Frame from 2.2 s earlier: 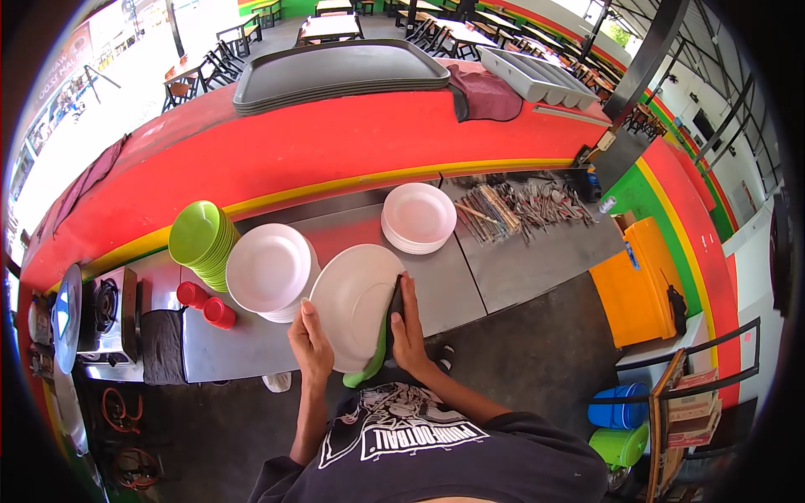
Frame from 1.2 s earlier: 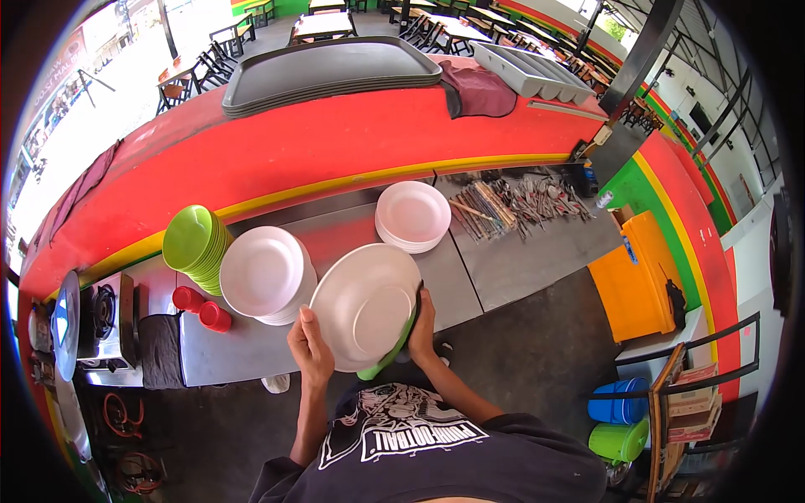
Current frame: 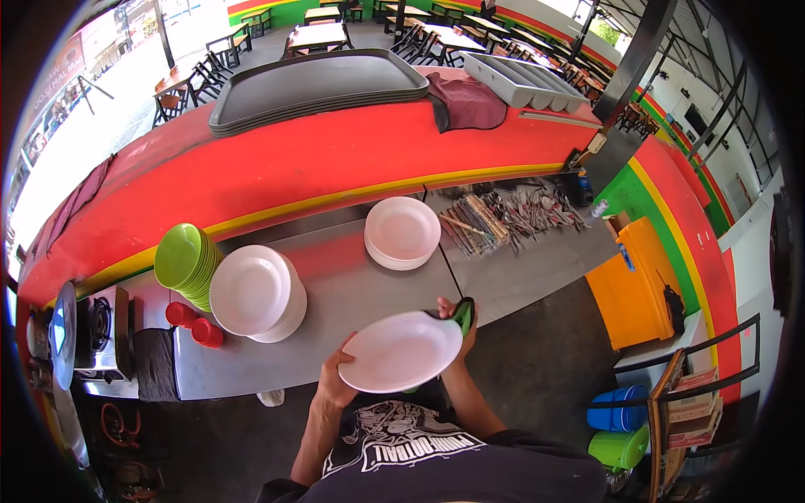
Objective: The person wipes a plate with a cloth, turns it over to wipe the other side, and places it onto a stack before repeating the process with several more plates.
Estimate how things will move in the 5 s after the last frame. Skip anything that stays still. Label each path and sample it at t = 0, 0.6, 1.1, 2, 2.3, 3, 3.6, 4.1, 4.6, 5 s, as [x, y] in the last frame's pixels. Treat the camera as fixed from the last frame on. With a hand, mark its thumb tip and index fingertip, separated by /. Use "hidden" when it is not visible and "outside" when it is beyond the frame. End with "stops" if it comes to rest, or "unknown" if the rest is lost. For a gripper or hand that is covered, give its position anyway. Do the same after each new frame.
white plate: [400, 352] [396, 299] [413, 273] [402, 226] stops
white plate: [250, 289] [250, 289] [250, 289] [250, 289] [250, 289] [250, 289] [250, 289] [250, 289] [250, 295] [234, 328]
green and dark gray cloth: [463, 317] [443, 329] [460, 294] [465, 277] [469, 274] [450, 283] [394, 344] [398, 319] [388, 325] [355, 337]
left hand: [350, 355]/[362, 335] [373, 304]/[365, 292] [405, 273]/[393, 263] [417, 256]/[411, 250] [441, 260]/[433, 258] [442, 293]/[438, 299] [346, 296]/[341, 305] [252, 313]/[227, 323] [252, 323]/[224, 322] [219, 361]/[214, 352]
right hand: [479, 305]/[449, 305] [446, 291]/[437, 287] [463, 262]/[454, 260] [463, 251]/[452, 248] [467, 249]/[454, 246] [445, 249]/[430, 260] [400, 346]/[389, 351] [383, 330]/[381, 323] [369, 328]/[364, 318] [336, 344]/[328, 335]

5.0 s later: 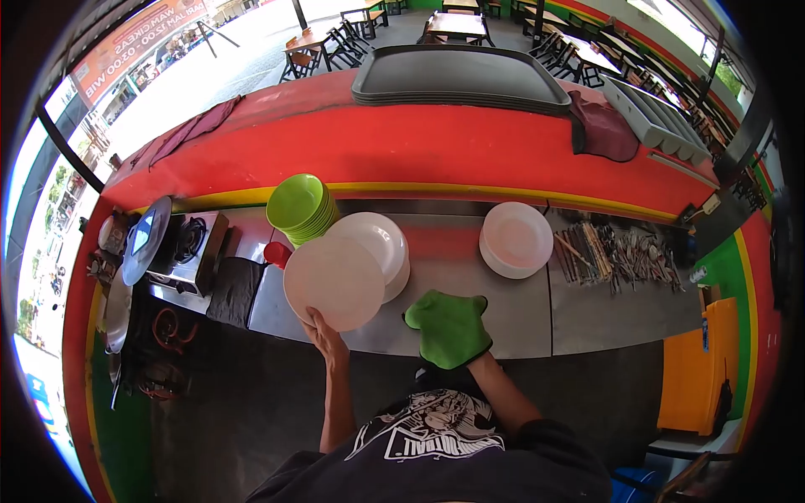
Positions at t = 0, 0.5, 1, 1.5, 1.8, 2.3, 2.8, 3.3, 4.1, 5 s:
white plate: [333, 283] [437, 320] [558, 339] [617, 370] [620, 380] [605, 378] [587, 405] [575, 383] [598, 415] [593, 417]
green and dark gray cloth: [449, 327] [464, 315] [563, 322] [611, 357] [607, 334] [568, 400] [577, 360] [583, 380] [598, 378] [598, 384]
left hand: [308, 308]/[305, 298] [413, 322]/[426, 313] [530, 331]/[531, 327] [603, 361]/[593, 361] [599, 385]/[585, 374] [575, 390]/[568, 376] [552, 419]/[547, 404] [557, 408]/[550, 390] [594, 403]/[585, 398] [581, 408]/[573, 401]
right hand: [430, 327]/[425, 318] [422, 347]/[432, 317] [552, 337]/[571, 303] [584, 391]/[589, 357] [586, 365]/[601, 330] [559, 443]/[554, 418] [559, 380]/[568, 348] [578, 378]/[583, 362] [600, 385]/[601, 375] [599, 395]/[595, 384]

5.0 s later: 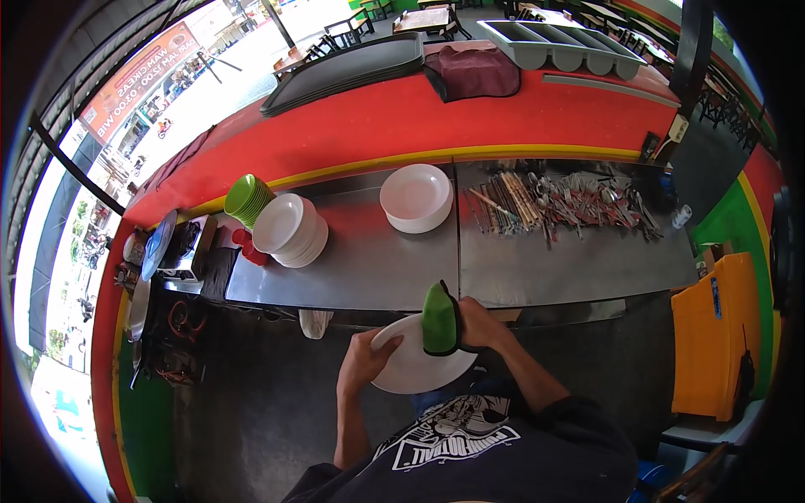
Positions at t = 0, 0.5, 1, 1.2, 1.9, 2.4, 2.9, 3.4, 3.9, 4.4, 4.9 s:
white plate: [421, 355] [403, 326] [402, 329] [417, 350] [411, 333] [417, 334] [428, 357] [402, 290] [404, 299] [439, 346] [454, 319]
green and dark gray cloth: [440, 319] [446, 299] [459, 313] [459, 320] [453, 310] [462, 307] [430, 327] [456, 303] [463, 306] [480, 299] [506, 306]
left hand: [400, 339]/[399, 332] [374, 321]/[372, 316] [373, 319]/[368, 312] [394, 332]/[391, 328] [373, 320]/[374, 317] [381, 318]/[381, 315] [413, 332]/[413, 323] [351, 319]/[354, 307] [354, 314]/[361, 307] [398, 328]/[404, 330] [392, 365]/[413, 334]
right hand: [442, 333]/[439, 320] [442, 307]/[443, 292] [446, 334]/[446, 306] [452, 344]/[448, 320] [451, 321]/[448, 309] [454, 324]/[452, 303] [446, 330]/[444, 321] [430, 314]/[433, 300] [434, 323]/[437, 308] [468, 335]/[464, 319] [525, 279]/[502, 270]

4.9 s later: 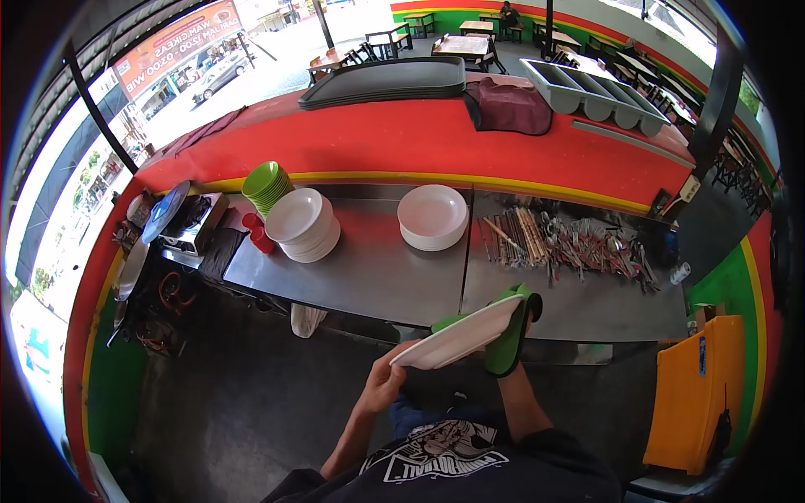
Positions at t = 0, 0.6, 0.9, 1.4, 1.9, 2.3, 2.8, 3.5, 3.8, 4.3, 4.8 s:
white plate: [458, 334] [432, 335] [426, 356] [425, 353] [424, 351] [421, 352] [417, 354] [423, 392] [422, 360] [411, 330] [413, 359]
green and dark gray cloth: [506, 332] [454, 340] [469, 321] [420, 346] [467, 327] [422, 353] [479, 333] [458, 346] [486, 323] [482, 327] [480, 332]
left hand: [398, 366]/[420, 341] [398, 360]/[405, 376] [394, 368]/[393, 384] [371, 350]/[384, 380] [373, 354]/[379, 384] [388, 358]/[388, 385] [355, 380]/[371, 399] [412, 360]/[401, 375] [368, 344]/[369, 369] [331, 355]/[358, 349] [364, 338]/[370, 363]
right hand: [528, 309]/[507, 297] [408, 387]/[407, 369] [422, 359]/[423, 341] [393, 407]/[383, 389] [424, 362]/[426, 338] [401, 377]/[402, 347] [476, 329]/[465, 322] [444, 356]/[440, 343] [475, 323]/[470, 324] [472, 332]/[467, 329] [468, 340]/[468, 331]

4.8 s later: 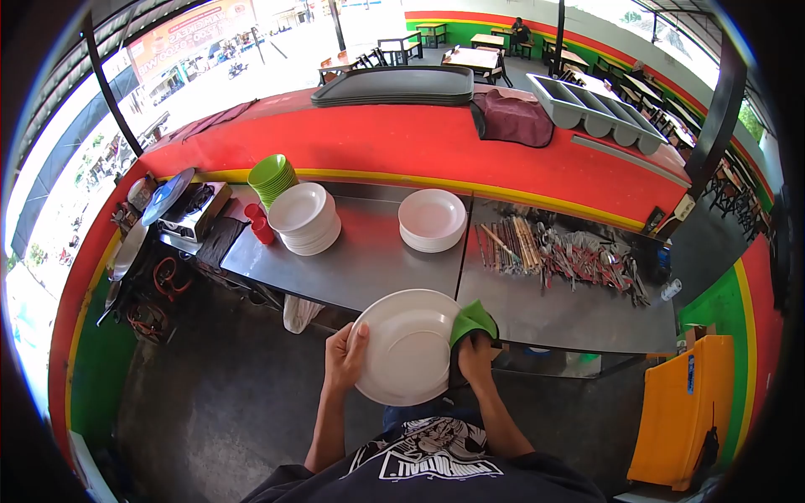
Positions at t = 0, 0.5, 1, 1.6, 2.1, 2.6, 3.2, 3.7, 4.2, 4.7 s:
white plate: [407, 347] [390, 331] [372, 314] [422, 328] [432, 317] [416, 265] [417, 238] [427, 223] [431, 212] [431, 212]
green and dark gray cloth: [473, 327] [414, 336] [423, 324] [483, 333] [475, 312] [471, 272] [442, 250] [419, 252] [388, 270] [369, 281]
left hand: [364, 320]/[366, 347] [363, 322]/[384, 337] [308, 319]/[335, 317] [361, 317]/[371, 338] [367, 290]/[384, 296] [377, 245]/[375, 230] [387, 226]/[380, 217] [401, 230]/[401, 228] [386, 247]/[396, 276] [355, 246]/[367, 253]
right hand: [462, 334]/[461, 326] [392, 394]/[384, 367] [410, 382]/[408, 363] [485, 321]/[470, 315] [495, 309]/[479, 298] [466, 275]/[463, 269] [440, 242]/[445, 242] [426, 247]/[430, 250] [405, 263]/[398, 255] [382, 279]/[378, 272]

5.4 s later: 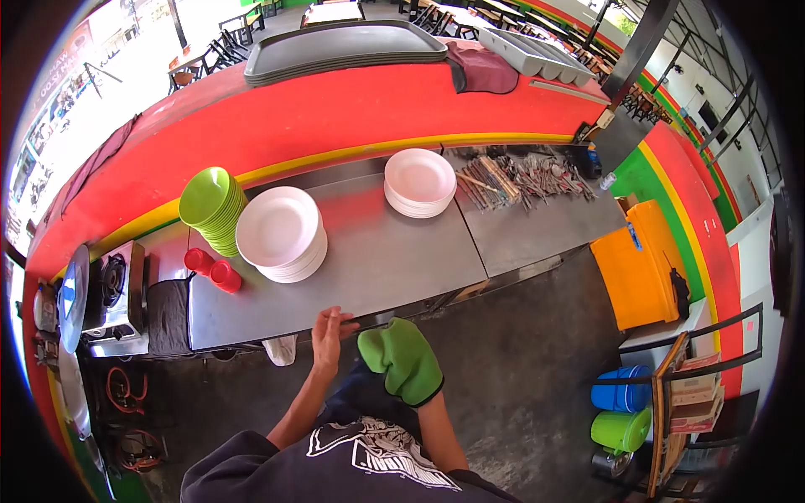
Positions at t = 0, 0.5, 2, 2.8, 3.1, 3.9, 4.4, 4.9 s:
white plate: [277, 225] [277, 225] [262, 224] [261, 229] [278, 240] [276, 246] [272, 253] [265, 231]
green and dark gray cloth: [401, 360] [346, 295] [303, 278] [312, 288] [314, 277] [303, 271] [311, 252] [320, 288]
left hand: [334, 311]/[339, 308] [240, 253]/[223, 260] [240, 240]/[223, 223] [222, 230]/[231, 233] [238, 229]/[246, 234] [245, 231]/[246, 242] [241, 232]/[242, 244] [225, 215]/[230, 226]
right hand: [396, 346]/[394, 334] [327, 275]/[332, 278] [296, 256]/[301, 251] [298, 268]/[303, 252] [291, 295]/[293, 276] [274, 291]/[278, 271] [287, 263]/[291, 243] [303, 286]/[311, 274]

